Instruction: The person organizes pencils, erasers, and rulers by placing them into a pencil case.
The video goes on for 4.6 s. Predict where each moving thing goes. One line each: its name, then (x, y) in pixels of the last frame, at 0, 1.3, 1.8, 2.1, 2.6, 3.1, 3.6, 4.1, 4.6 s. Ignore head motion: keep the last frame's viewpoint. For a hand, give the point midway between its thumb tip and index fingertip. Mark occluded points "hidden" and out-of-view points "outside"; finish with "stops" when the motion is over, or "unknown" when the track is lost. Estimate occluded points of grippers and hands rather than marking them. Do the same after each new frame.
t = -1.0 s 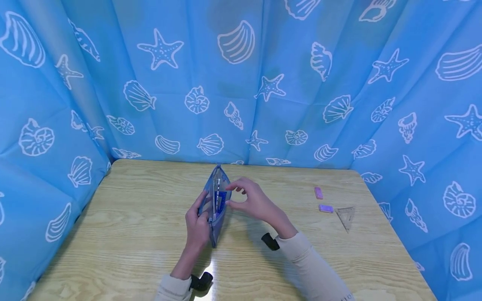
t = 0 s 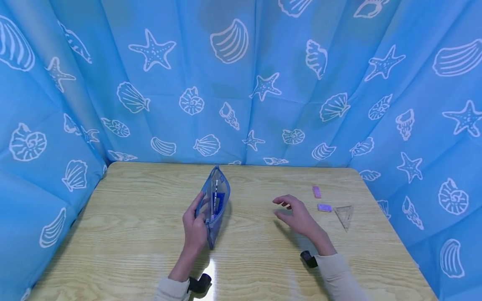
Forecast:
purple eraser: (325, 207) (325, 207) (322, 207) (322, 208) (321, 207) (320, 208) (319, 208) (317, 206) (308, 209)
right hand: (276, 205) (328, 204) (325, 206) (324, 208) (322, 209) (320, 208) (320, 208) (317, 205) (307, 207)

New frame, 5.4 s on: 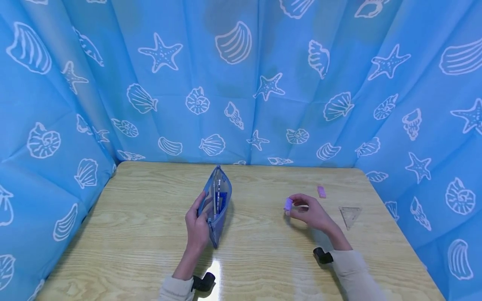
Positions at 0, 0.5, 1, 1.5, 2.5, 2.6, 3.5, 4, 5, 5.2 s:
purple eraser: (288, 205) (267, 199) (256, 194) (248, 189) (230, 187) (228, 187) (217, 192) (217, 198) (219, 209) (218, 210)
right hand: (289, 204) (271, 200) (259, 195) (250, 190) (234, 187) (233, 187) (223, 192) (220, 196) (243, 193) (251, 196)

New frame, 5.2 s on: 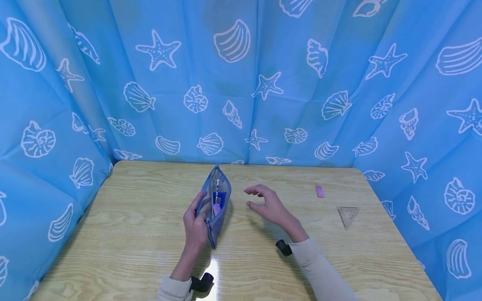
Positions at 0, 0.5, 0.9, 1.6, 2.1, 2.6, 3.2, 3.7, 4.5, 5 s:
pink eraser: (320, 191) (320, 191) (320, 191) (320, 191) (320, 191) (319, 191) (318, 194) (316, 195) (312, 195) (304, 194)
right hand: (249, 195) (270, 199) (284, 202) (308, 198) (318, 191) (322, 190) (319, 194) (316, 196) (313, 196) (306, 194)

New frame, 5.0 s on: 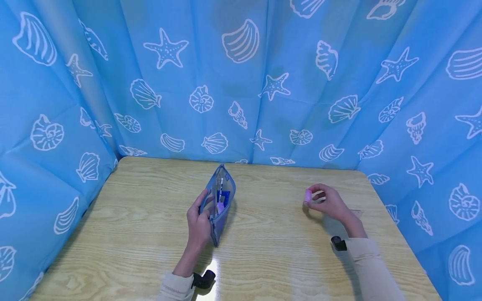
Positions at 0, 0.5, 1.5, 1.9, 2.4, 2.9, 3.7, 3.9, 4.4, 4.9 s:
pink eraser: (308, 196) (296, 199) (265, 196) (254, 189) (242, 183) (227, 186) (218, 208) stops
right hand: (309, 196) (297, 199) (267, 196) (256, 188) (244, 184) (231, 187) (222, 196) (231, 191) (278, 196) (317, 210)

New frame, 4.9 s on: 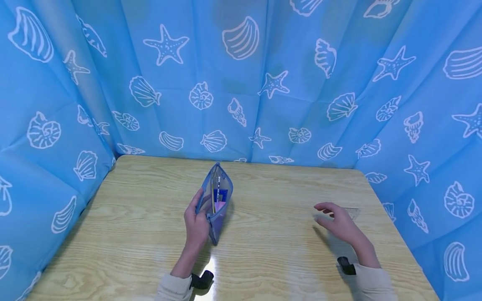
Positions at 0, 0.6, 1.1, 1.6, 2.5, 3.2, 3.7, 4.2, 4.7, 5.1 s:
clear triangle ruler: (352, 213) (348, 215) (348, 214) (350, 221) (341, 218) (335, 212) (325, 208) (303, 204) (292, 203) (280, 201)
right hand: (316, 208) (345, 213) (346, 213) (347, 219) (344, 215) (340, 207) (329, 200) (310, 197) (299, 196) (288, 193)

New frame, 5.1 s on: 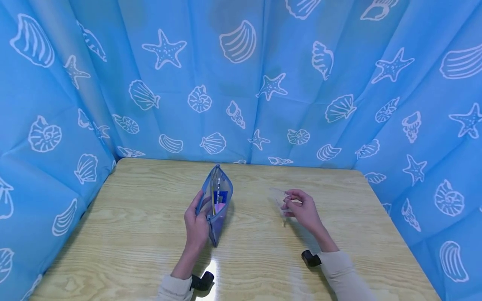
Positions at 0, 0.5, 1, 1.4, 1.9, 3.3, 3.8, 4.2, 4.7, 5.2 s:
blue mesh pencil case: (217, 205) (217, 205) (219, 205) (222, 205) (223, 205) (222, 205) (221, 206) (222, 206) (228, 209) (229, 214)
clear triangle ruler: (279, 201) (265, 194) (252, 190) (243, 187) (235, 187) (225, 188) (224, 194) (232, 201) (242, 209) (252, 218)
left hand: (208, 198) (209, 198) (212, 197) (215, 197) (216, 195) (216, 195) (216, 195) (217, 195) (241, 202) (253, 213)
right hand: (287, 194) (273, 190) (259, 185) (251, 183) (244, 183) (234, 182) (228, 188) (233, 188) (266, 198) (279, 207)

